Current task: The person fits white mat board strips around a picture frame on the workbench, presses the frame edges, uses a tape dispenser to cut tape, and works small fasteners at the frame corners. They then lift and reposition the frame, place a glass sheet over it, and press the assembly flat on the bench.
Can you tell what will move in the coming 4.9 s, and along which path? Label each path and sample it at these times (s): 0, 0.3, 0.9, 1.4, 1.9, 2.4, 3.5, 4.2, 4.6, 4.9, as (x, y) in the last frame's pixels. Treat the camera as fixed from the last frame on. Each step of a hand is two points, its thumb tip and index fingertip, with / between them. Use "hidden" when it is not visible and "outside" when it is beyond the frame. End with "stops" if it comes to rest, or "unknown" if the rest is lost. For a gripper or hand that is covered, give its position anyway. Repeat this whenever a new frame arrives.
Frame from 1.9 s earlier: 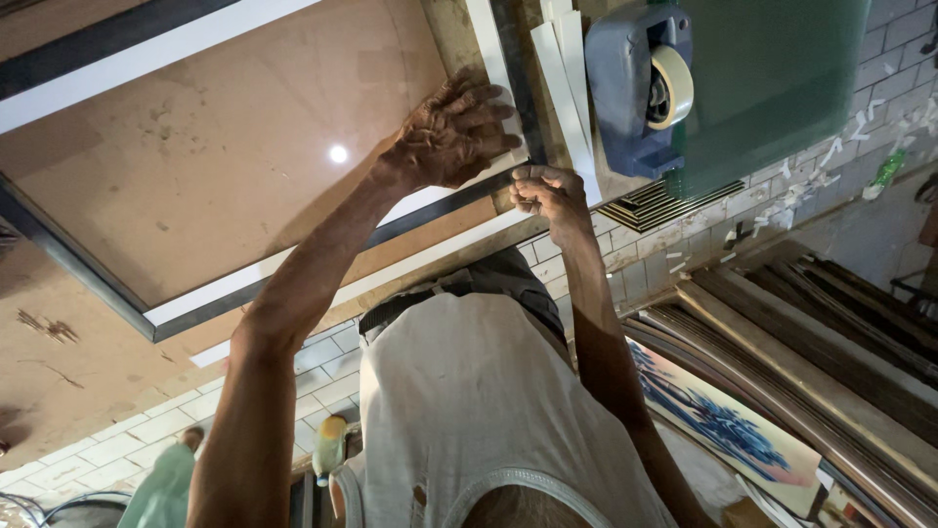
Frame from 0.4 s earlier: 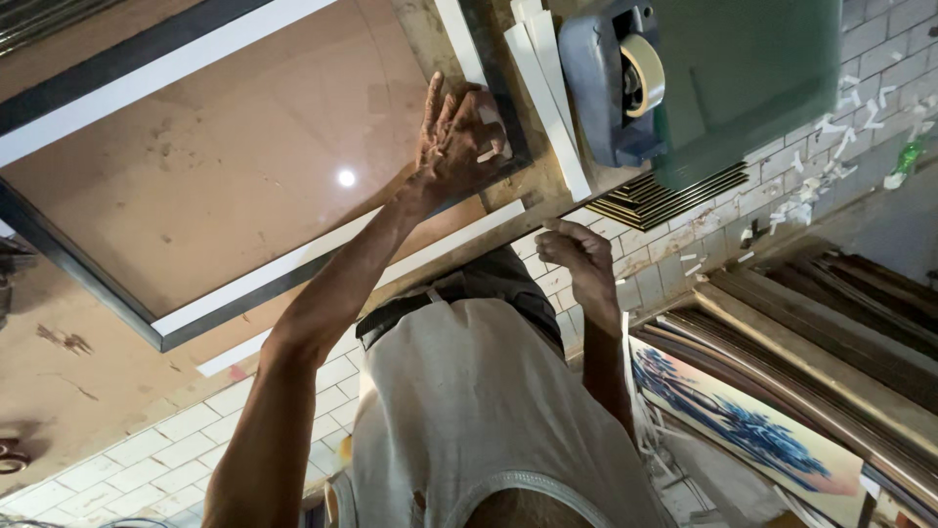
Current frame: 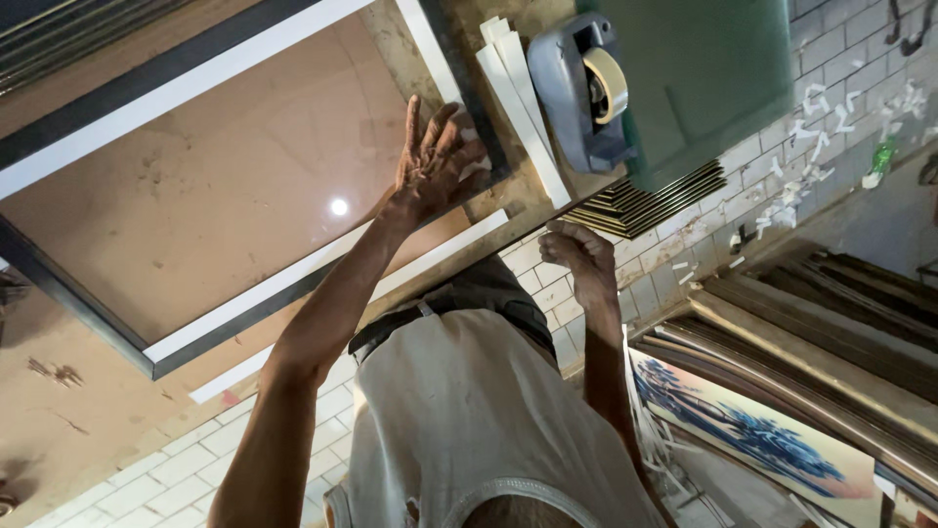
short white mat board strip: hidden hidden hidden hidden hidden hidden (525, 113) (539, 125) (555, 158) (552, 164)
left hand: (485, 176)/(479, 153) (491, 184)/(478, 142) (491, 188)/(474, 133) (485, 185)/(468, 137) (484, 185)/(466, 138) (490, 183)/(469, 139) (486, 177)/(473, 135) (526, 182)/(516, 181) (528, 203)/(522, 205) (527, 209)/(521, 213)
right hand: (554, 240)/(552, 227) (588, 226)/(590, 209) (614, 139)/(610, 133) (617, 151)/(615, 142) (601, 166)/(601, 160) (595, 170)/(594, 169) (552, 194)/(581, 177) (539, 213)/(569, 196) (558, 194)/(608, 144) (576, 165)/(626, 107)

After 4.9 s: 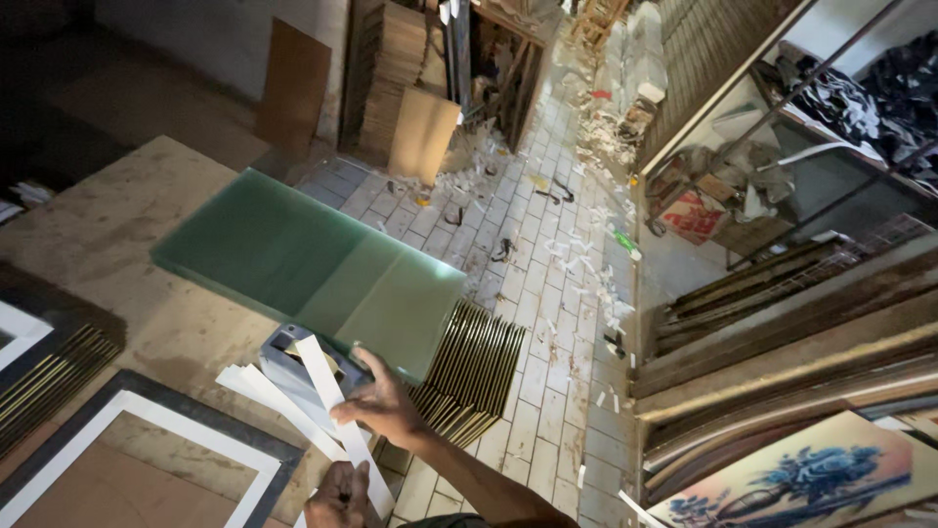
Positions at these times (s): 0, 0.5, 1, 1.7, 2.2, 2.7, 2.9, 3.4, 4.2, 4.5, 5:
short white mat board strip: (343, 421) (306, 463) outside outside outside outside outside outside outside outside outside
small piece of clear tape: hidden (314, 325) hidden hidden outside outside outside outside outside outside outside
left hand: (362, 470)/(361, 478) outside outside outside outside outside outside outside outside outside outside
right hand: (343, 409)/(358, 349) (285, 400)/(313, 330) outside/(91, 475) outside outside outside outside outside outside outside outside

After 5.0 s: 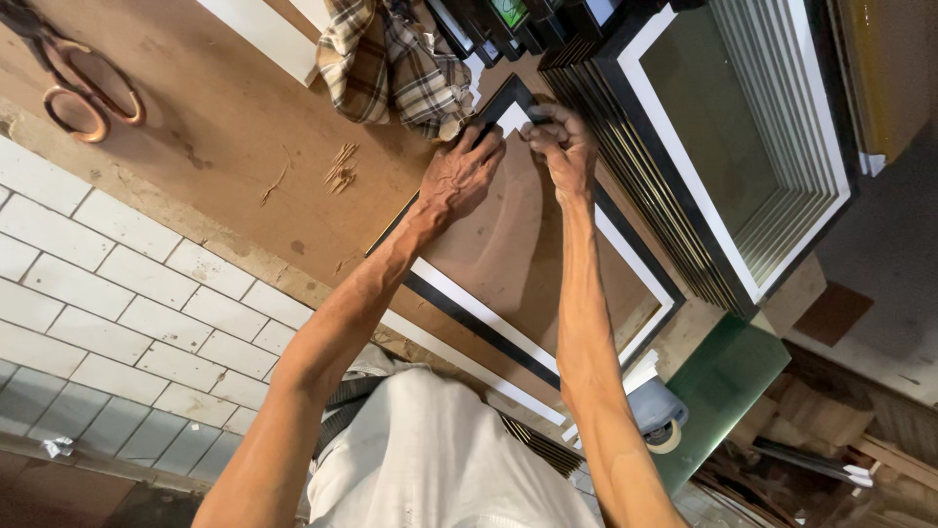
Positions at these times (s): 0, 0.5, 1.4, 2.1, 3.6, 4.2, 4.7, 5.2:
small piece of clear tape: (528, 129) (525, 128) (519, 160) (514, 175) (504, 186) (503, 189) (503, 182) (498, 176)
left hand: (484, 168)/(499, 143) (483, 168)/(499, 143) (477, 167)/(501, 139) (500, 180)/(503, 171) (498, 202)/(493, 190) (492, 199)/(491, 183) (491, 193)/(501, 165) (493, 183)/(493, 172)
right hand: (531, 133)/(537, 107) (542, 152)/(542, 136) (529, 186)/(535, 168) (520, 198)/(531, 197) (513, 189)/(521, 192) (512, 191)/(520, 190) (523, 205)/(510, 184) (518, 205)/(511, 174)

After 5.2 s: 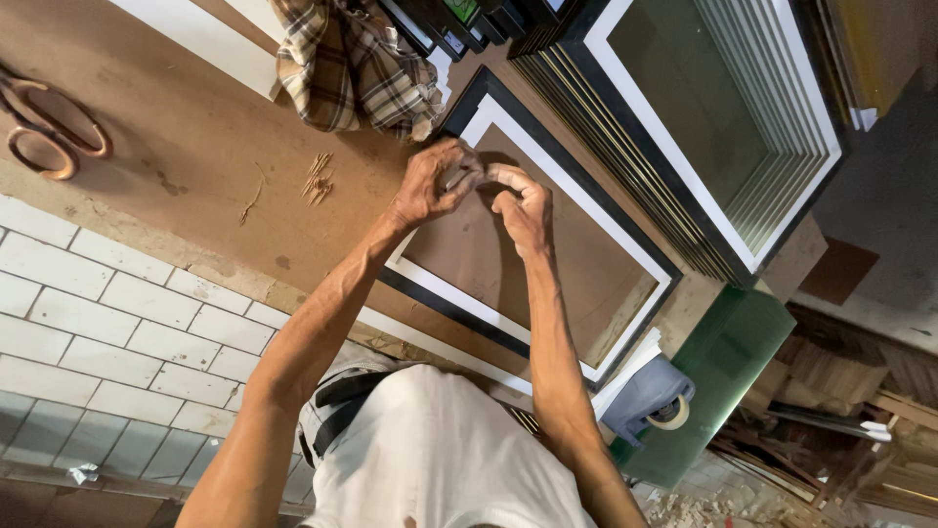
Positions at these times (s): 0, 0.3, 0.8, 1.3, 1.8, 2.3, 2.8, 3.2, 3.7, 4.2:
short white mat board strip: (438, 179) (443, 182) (457, 187) stops
small piece of clear tape: (479, 170) (467, 156) (469, 170) (537, 221) (569, 308) (563, 337) (558, 339) (556, 329) (563, 321) (564, 281)
left hand: (475, 177)/(473, 167) (461, 150)/(458, 149) (463, 158)/(463, 149) (530, 204)/(524, 196) (564, 290)/(545, 274) (554, 332)/(544, 315) (547, 346)/(542, 332) (545, 329)/(538, 316) (550, 317)/(542, 308) (551, 278)/(546, 273)
right hand: (502, 197)/(493, 166) (509, 193)/(510, 156) (481, 187)/(475, 170) (538, 241)/(554, 221) (564, 336)/(559, 323) (562, 358)/(551, 338) (553, 353)/(547, 338) (551, 349)/(542, 338) (560, 333)/(557, 334) (581, 342)/(596, 343)

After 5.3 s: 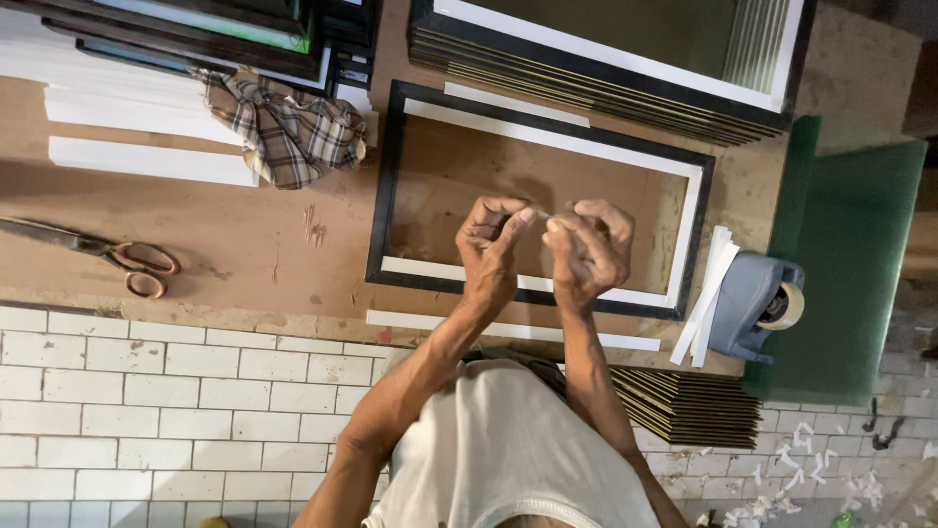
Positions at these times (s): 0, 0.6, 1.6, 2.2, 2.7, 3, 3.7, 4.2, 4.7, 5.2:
short white mat board strip: (516, 104) (516, 104) (507, 122) (514, 225) (576, 263) (566, 274) (493, 272) (495, 277) (450, 230) (403, 181)
small piece of clear tape: (541, 216) (538, 199) (618, 179) (583, 175) (645, 247) (649, 254) (548, 197) (593, 226) (594, 219) (548, 165)
left hand: (528, 215)/(523, 212) (523, 208)/(512, 187) (457, 163)/(465, 154) (485, 290)/(491, 281) (533, 321)/(547, 314) (552, 263)/(554, 243) (489, 227)/(485, 215) (492, 285)/(490, 268) (497, 269)/(498, 256) (400, 190)/(398, 167)
right hand: (557, 225)/(566, 213) (557, 211)/(559, 202) (569, 210)/(616, 178) (525, 217)/(585, 176) (567, 273)/(648, 253) (568, 282)/(647, 262) (526, 237)/(549, 193) (566, 257)/(594, 224) (570, 249)/(596, 217) (523, 211)/(549, 167)

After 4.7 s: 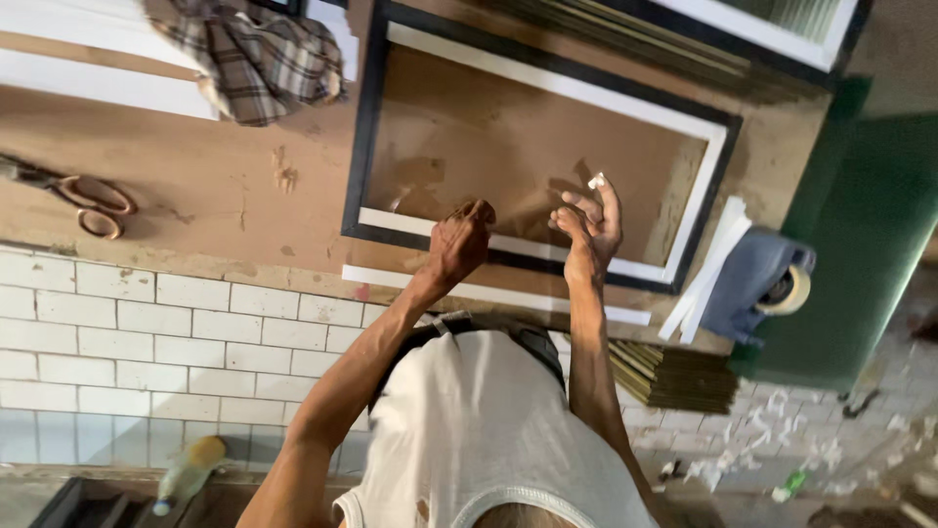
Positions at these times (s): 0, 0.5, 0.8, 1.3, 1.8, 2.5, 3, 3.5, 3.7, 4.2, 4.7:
short white mat board strip: (437, 185) (387, 124) (389, 128) (397, 125) (395, 128) (416, 126) (423, 125) stops
small piece of clear tape: (596, 182) (550, 116) (539, 110) (537, 138) (516, 131) (433, 42) (440, 38) (438, 43) (442, 43) (441, 38) (438, 31)
left hand: (486, 228)/(488, 215) (384, 133)/(382, 106) (391, 124)/(386, 109) (405, 132)/(395, 99) (410, 114)/(403, 78) (432, 107)/(423, 69) (439, 106)/(431, 76) (439, 103)/(427, 61) (440, 107)/(428, 69) (440, 107)/(426, 64) (441, 106)/(433, 73)
right hand: (566, 213)/(599, 179) (518, 168)/(552, 118) (509, 160)/(540, 107) (513, 183)/(539, 136) (511, 167)/(517, 137) (451, 51)/(446, 38) (450, 45)/(442, 37) (443, 42)/(435, 36) (457, 47)/(445, 37) (446, 24)/(440, 24) (443, 16)/(438, 15)

